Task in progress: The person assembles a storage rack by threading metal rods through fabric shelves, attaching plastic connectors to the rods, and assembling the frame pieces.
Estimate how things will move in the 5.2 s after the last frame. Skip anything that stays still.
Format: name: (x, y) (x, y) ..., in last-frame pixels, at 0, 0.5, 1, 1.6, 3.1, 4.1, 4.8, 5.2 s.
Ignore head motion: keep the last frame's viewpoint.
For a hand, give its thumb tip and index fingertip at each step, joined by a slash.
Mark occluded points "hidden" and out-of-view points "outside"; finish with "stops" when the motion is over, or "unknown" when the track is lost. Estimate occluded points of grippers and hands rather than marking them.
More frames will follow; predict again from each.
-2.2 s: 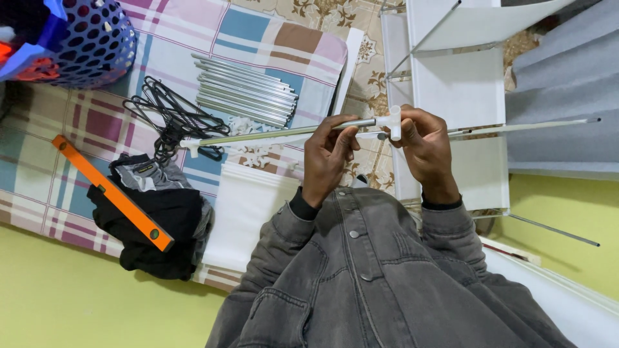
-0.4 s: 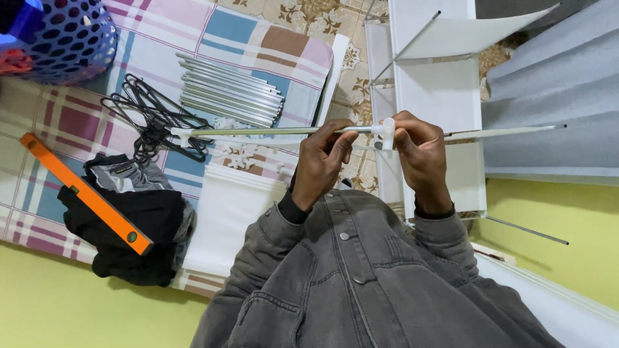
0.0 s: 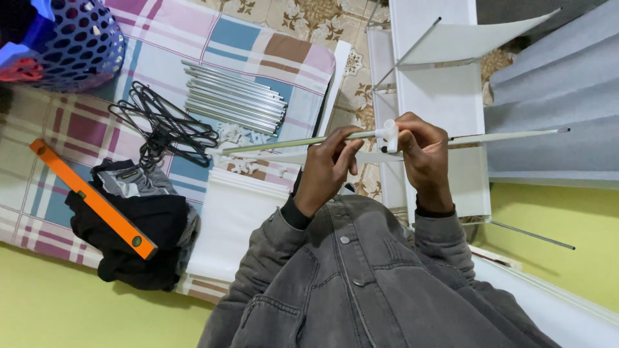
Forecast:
white fabric shelf panel with metal rods and connectors: (302, 151) (309, 150) (310, 161) (312, 170) (338, 152) (363, 168) (380, 152) (395, 155)
left hand: (359, 145)/(363, 133) (356, 149)/(349, 137) (358, 152)/(364, 135) (366, 156)/(364, 146) (333, 144)/(332, 140) (341, 157)/(338, 150) (330, 127)/(331, 142) (334, 131)/(339, 146)
right hand: (403, 136)/(388, 127) (402, 142)/(389, 135) (414, 134)/(390, 147) (415, 140)/(402, 148) (363, 157)/(367, 123) (359, 151)/(358, 133) (343, 156)/(343, 140) (350, 156)/(349, 139)

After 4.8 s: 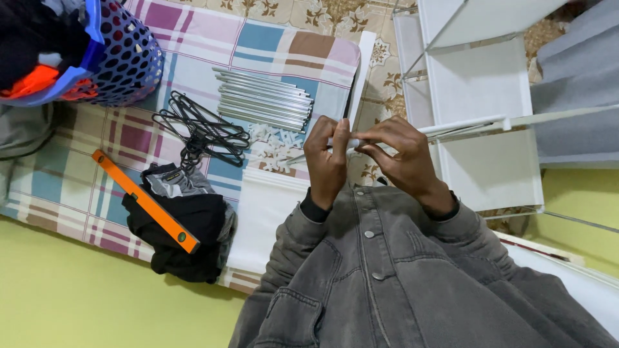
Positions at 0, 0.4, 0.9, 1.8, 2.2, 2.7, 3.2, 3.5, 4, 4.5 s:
white fabric shelf panel with metal rods and connectors: (397, 145) (413, 146) (375, 143) (348, 154) (345, 150) (322, 118) (331, 119) (386, 98) (403, 106) (329, 146)
left hand: (344, 123)/(346, 138) (347, 127)/(354, 142) (272, 137)/(272, 141) (240, 120)/(254, 145) (246, 116)/(260, 140) (247, 161)/(253, 184) (232, 168)/(237, 186) (343, 162)/(338, 155) (338, 145)/(336, 138) (249, 141)/(258, 156)
right hand: (359, 151)/(358, 135) (366, 151)/(364, 134) (559, 97)/(550, 90) (457, 105)/(438, 106) (445, 109)/(429, 105) (429, 111)/(416, 112) (407, 127)/(406, 128) (362, 136)/(361, 136) (345, 147)/(339, 123) (467, 116)/(465, 107)

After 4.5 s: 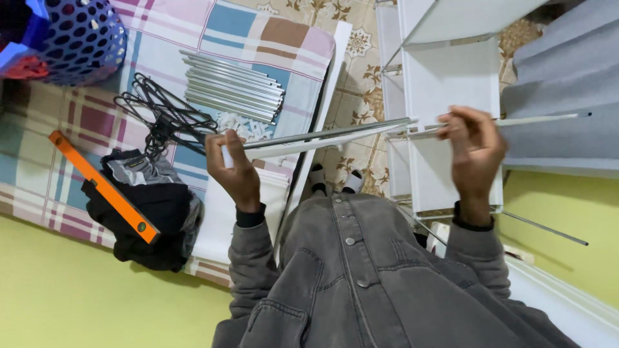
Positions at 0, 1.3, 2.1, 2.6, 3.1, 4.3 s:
white fabric shelf panel with metal rods and connectors: (314, 141) (323, 138) (329, 151) (334, 152) (364, 134) (323, 92)
left hand: (229, 133)/(238, 149) (184, 116)/(210, 133) (191, 113)/(216, 131) (200, 116)/(223, 134) (244, 136)/(259, 134) (240, 141)/(243, 129)
right hand: (453, 117)/(452, 108) (441, 93)/(439, 80) (438, 93)/(436, 89) (439, 94)/(439, 92) (483, 110)/(477, 104) (414, 139)/(418, 138)

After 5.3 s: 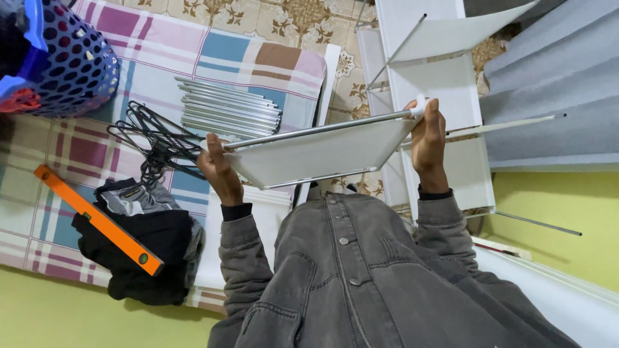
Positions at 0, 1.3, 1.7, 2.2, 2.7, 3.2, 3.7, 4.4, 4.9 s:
white fabric shelf panel with metal rods and connectors: (317, 153) (283, 158) (315, 147) (289, 135) (316, 143) (328, 140) (337, 141) (362, 112) (344, 87)
left hand: (210, 137)/(227, 154) (183, 151)/(166, 150) (321, 145)/(305, 119) (185, 163)/(210, 171) (195, 151)/(215, 138) (199, 142)/(239, 145) (219, 139)/(248, 148) (257, 162)/(251, 159) (240, 153)/(243, 158)
right hand: (437, 100)/(410, 107) (356, 123)/(360, 101) (322, 154)/(322, 121) (446, 91)/(431, 77) (445, 72)/(431, 83) (461, 90)/(449, 100) (463, 94)/(454, 101) (535, 71)/(498, 86) (440, 90)/(459, 64)

